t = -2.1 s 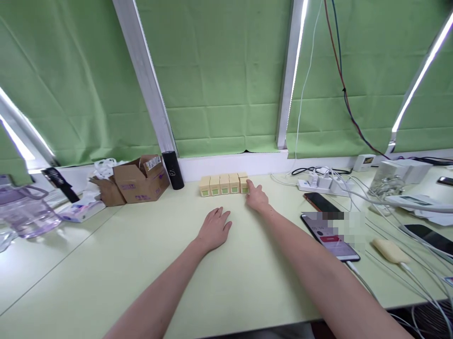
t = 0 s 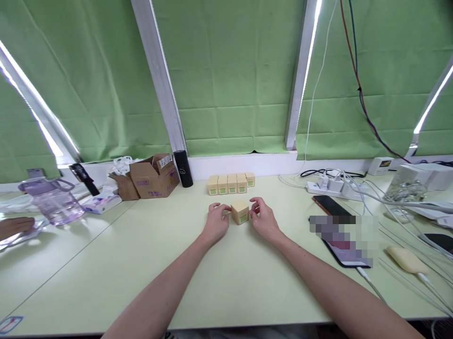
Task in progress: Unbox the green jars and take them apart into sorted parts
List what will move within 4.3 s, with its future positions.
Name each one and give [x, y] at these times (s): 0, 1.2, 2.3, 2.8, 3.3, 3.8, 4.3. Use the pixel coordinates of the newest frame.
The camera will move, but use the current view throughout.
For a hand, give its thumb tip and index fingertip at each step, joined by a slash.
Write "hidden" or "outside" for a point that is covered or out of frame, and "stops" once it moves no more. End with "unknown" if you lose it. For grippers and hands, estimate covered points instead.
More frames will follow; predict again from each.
left hand: [225, 216]/[232, 211] [234, 220]/[228, 209] [234, 211]/[233, 202] [239, 221]/[239, 209] [241, 220]/[243, 210] stops
right hand: [252, 211]/[249, 203] [253, 213]/[249, 204] [243, 213]/[242, 196] [247, 215]/[245, 200] [249, 219]/[246, 199] [250, 219]/[248, 200] [254, 215]/[251, 198]

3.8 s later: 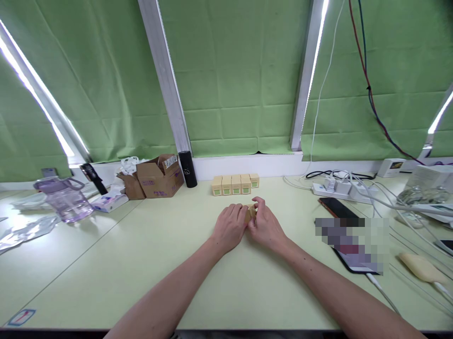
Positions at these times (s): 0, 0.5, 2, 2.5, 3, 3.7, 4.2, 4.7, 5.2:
small tan carton with green label: [251, 213] [250, 212] [245, 210] [244, 209] [241, 212] [245, 211] [248, 213] [244, 208] [232, 200]
green jar shell: hidden hidden [247, 212] [244, 211] [245, 212] [246, 213] [251, 212] [253, 207] [260, 206]
left hand: [245, 221]/[249, 211] [246, 222]/[248, 209] [244, 219]/[240, 199] [247, 221]/[240, 200] [243, 220]/[245, 200] [242, 221]/[245, 200] [242, 222]/[249, 202] [237, 217]/[242, 196] [232, 208]/[221, 190]
right hand: [254, 221]/[252, 201] [258, 217]/[256, 199] [258, 212]/[248, 204] [255, 214]/[247, 210] [250, 217]/[237, 211] [255, 211]/[252, 213] [253, 211]/[254, 216] [259, 202]/[259, 205] [263, 201]/[263, 205]

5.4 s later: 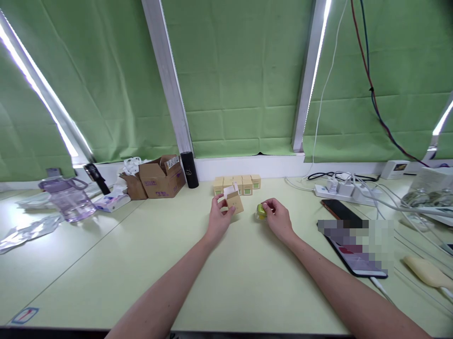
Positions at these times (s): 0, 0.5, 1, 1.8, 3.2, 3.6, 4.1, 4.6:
small tan carton with green label: [234, 200] [233, 200] [240, 203] [253, 199] [250, 200] [252, 198] [251, 200] [252, 201]
left hand: [235, 205]/[224, 195] [228, 204]/[232, 200] [231, 206]/[240, 201] [246, 216]/[244, 197] [245, 218]/[243, 200] [247, 215]/[242, 201] [241, 211]/[243, 203] [250, 218]/[243, 200]
right hand: [265, 204]/[264, 208] [262, 206]/[260, 206] [250, 211]/[248, 204] [259, 203]/[258, 200] [253, 207]/[254, 201] [255, 205]/[256, 201] [256, 204]/[257, 201] [255, 204]/[253, 201]

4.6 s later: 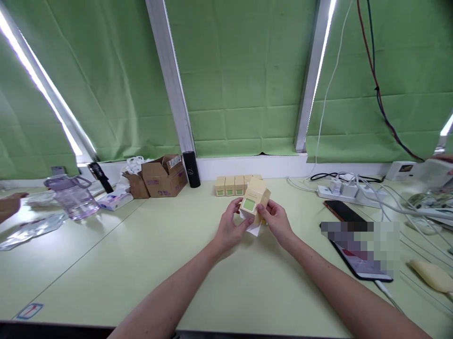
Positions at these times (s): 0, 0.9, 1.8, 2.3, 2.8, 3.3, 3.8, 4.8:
small tan carton with green label: [255, 202] [255, 205] [249, 204] [237, 192] [203, 201] [203, 204] stops
green jar shell: [263, 216] [263, 216] [263, 216] [263, 216] [263, 216] [261, 216] [263, 215] [260, 204]
clear plastic jar cover: [262, 221] [262, 221] [262, 221] [262, 221] [262, 221] [262, 222] [263, 221] [261, 212]
left hand: [252, 218]/[246, 200] [247, 212]/[246, 205] [238, 210]/[238, 210] [227, 199]/[226, 197] [198, 200]/[194, 201] [197, 202]/[193, 204] [196, 201]/[192, 205] [225, 202]/[227, 198]
right hand: [258, 204]/[255, 202] [257, 205]/[257, 204] [271, 202]/[270, 200] [273, 202]/[272, 200] [270, 203]/[268, 204] [260, 210]/[262, 207] [261, 224]/[262, 208] [266, 205]/[260, 202]

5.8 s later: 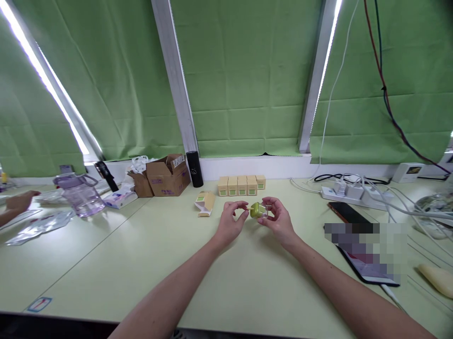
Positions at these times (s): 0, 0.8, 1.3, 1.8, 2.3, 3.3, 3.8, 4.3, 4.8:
green jar shell: [256, 210] [252, 213] [252, 217] [251, 217] [235, 205] [238, 209] [240, 211] [245, 213] [254, 207]
clear plastic jar cover: [263, 210] [260, 213] [258, 217] [258, 216] [259, 210] [277, 204] stops
white inner jar cup: hidden hidden hidden hidden [241, 205] [243, 210] [245, 211] [252, 213] [261, 207]
left hand: [247, 211]/[248, 205] [248, 212]/[248, 212] [245, 215]/[247, 217] [244, 213]/[246, 216] [233, 199]/[229, 206] [236, 205]/[232, 210] [239, 211]/[237, 213] [244, 208]/[242, 215] [242, 205]/[237, 214]
right hand: [257, 219]/[264, 202] [254, 222]/[258, 207] [252, 225]/[253, 207] [252, 225]/[254, 208] [262, 216]/[260, 204] [283, 208]/[277, 202] [258, 216]/[249, 206] [255, 217]/[249, 209] [260, 205]/[257, 207]

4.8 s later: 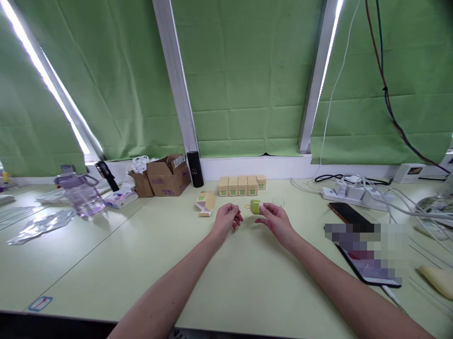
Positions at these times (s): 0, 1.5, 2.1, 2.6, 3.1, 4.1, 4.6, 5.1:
green jar shell: [255, 207] [248, 211] [247, 211] [247, 210] [246, 210] [238, 202] stops
white inner jar cup: [262, 207] [252, 211] [251, 212] [251, 210] [253, 211] [267, 200] [270, 193] [261, 196]
left hand: [242, 205]/[238, 214] [248, 211]/[249, 205] [247, 210]/[250, 207] [247, 209]/[249, 208] [253, 217]/[250, 205] [242, 205]/[237, 196] stops
right hand: [261, 206]/[257, 207] [252, 216]/[249, 206] [255, 215]/[248, 208] [254, 213]/[248, 208] [252, 213]/[251, 208] [272, 197]/[265, 200] [266, 195]/[267, 186] [266, 207]/[258, 198]

